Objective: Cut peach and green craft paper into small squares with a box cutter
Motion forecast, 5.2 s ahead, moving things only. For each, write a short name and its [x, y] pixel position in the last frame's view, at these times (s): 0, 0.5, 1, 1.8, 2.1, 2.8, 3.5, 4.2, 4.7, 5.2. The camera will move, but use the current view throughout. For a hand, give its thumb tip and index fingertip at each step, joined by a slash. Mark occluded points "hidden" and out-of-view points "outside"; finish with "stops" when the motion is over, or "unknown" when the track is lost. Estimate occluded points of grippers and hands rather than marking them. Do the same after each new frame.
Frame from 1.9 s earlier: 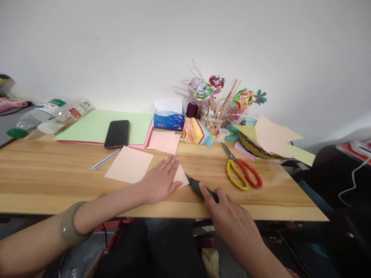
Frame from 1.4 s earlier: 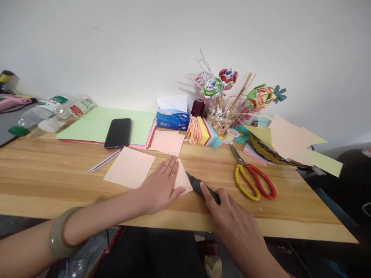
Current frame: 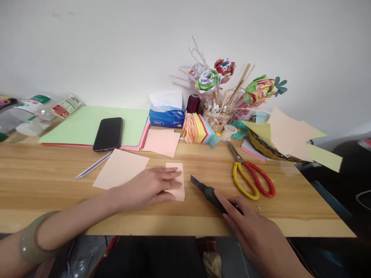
dark green box cutter: [216, 198] [214, 208] [211, 207] [202, 186] [200, 181] [217, 163] [234, 187] stops
peach paper strip: [175, 181] [174, 183] [173, 184] [172, 181] [172, 181] [172, 180] [199, 154] [194, 155] stops
peach paper sheet: hidden hidden hidden hidden hidden hidden hidden hidden [155, 197] [185, 182]
peach paper sheet: [162, 142] [162, 142] [162, 142] [162, 142] [162, 142] [162, 142] [163, 139] [159, 131] [164, 164] [116, 155]
left hand: [175, 200]/[182, 186] [175, 188]/[182, 185] [175, 182]/[180, 183] [173, 183]/[179, 161] [173, 183]/[179, 162] [174, 178]/[179, 164] [170, 153]/[172, 141] [160, 135]/[158, 138] [154, 160]/[139, 162] [114, 139]/[110, 137]
right hand: [229, 214]/[216, 192] [233, 221]/[210, 201] [238, 226]/[208, 201] [220, 204]/[200, 181] [220, 201]/[199, 178] [229, 176]/[218, 161] [192, 183]/[191, 166] [188, 191]/[186, 174] [177, 164]/[177, 154] [210, 190]/[199, 187]

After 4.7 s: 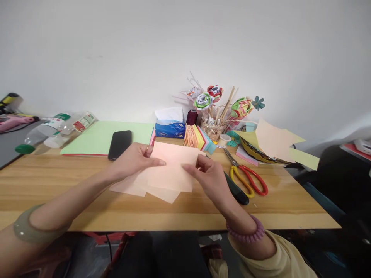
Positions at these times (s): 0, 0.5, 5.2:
peach paper sheet: [167, 193] [191, 180] [181, 200]
peach paper sheet: [173, 166] [129, 162] [128, 166]
left hand: [165, 163]/[152, 166] [129, 148]/[125, 147] [160, 209]/[175, 195]
right hand: [184, 165]/[183, 158] [211, 186]/[202, 183] [198, 190]/[196, 204]

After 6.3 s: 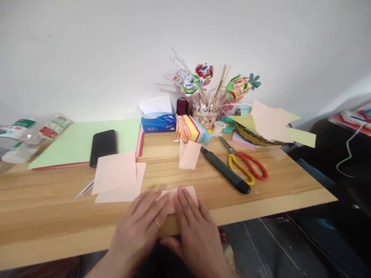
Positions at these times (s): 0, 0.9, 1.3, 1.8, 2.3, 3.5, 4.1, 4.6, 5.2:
dark green box cutter: [226, 171] [226, 171] [226, 171] [226, 171] [214, 162] [206, 231] stops
peach paper sheet: [176, 200] [175, 198] [174, 201] [174, 207] [168, 190] [171, 191] stops
left hand: [162, 215]/[171, 200] [161, 227]/[173, 208] [156, 232]/[165, 214] [151, 236]/[166, 222] [171, 202]/[178, 184] [178, 206]/[181, 177] unknown
right hand: [159, 237]/[174, 197] [172, 238]/[175, 206] [189, 233]/[186, 205] [190, 243]/[188, 207] [216, 171]/[218, 156] [256, 276]/[210, 232] [253, 270]/[212, 230] [256, 276]/[211, 231] [256, 277]/[212, 231]

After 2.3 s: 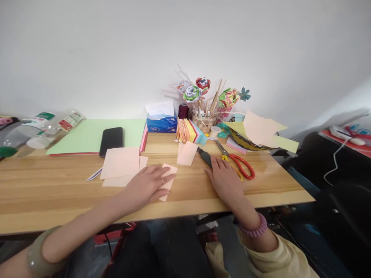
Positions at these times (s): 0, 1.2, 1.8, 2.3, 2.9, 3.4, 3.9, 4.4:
dark green box cutter: [209, 161] [197, 216] [198, 216] [198, 217] [198, 217] [192, 218] [193, 215] [194, 210]
right hand: [210, 168]/[213, 156] [235, 252]/[200, 215] [233, 247]/[202, 213] [236, 252]/[201, 215] [236, 253]/[201, 214] [208, 241]/[196, 215] [208, 236]/[194, 209] [206, 230]/[193, 203]

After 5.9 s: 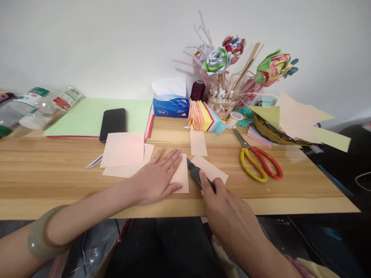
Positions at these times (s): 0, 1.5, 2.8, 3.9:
dark green box cutter: [201, 178] [260, 186] [245, 151] [242, 160]
peach paper sheet: [180, 175] [209, 165] [176, 138] [176, 138]
peach paper sheet: [123, 149] [123, 149] hidden [189, 194]
left hand: [183, 184]/[182, 158] [207, 164]/[204, 155] unknown
right hand: [218, 202]/[201, 174] [273, 203]/[261, 180] [251, 161]/[249, 148] [212, 209]/[193, 206]

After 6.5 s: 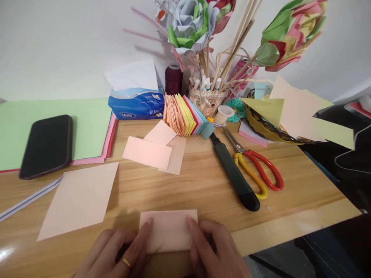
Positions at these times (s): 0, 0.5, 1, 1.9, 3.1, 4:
peach paper sheet: [169, 230] [168, 230] [168, 229] [168, 230] [168, 234] [158, 236]

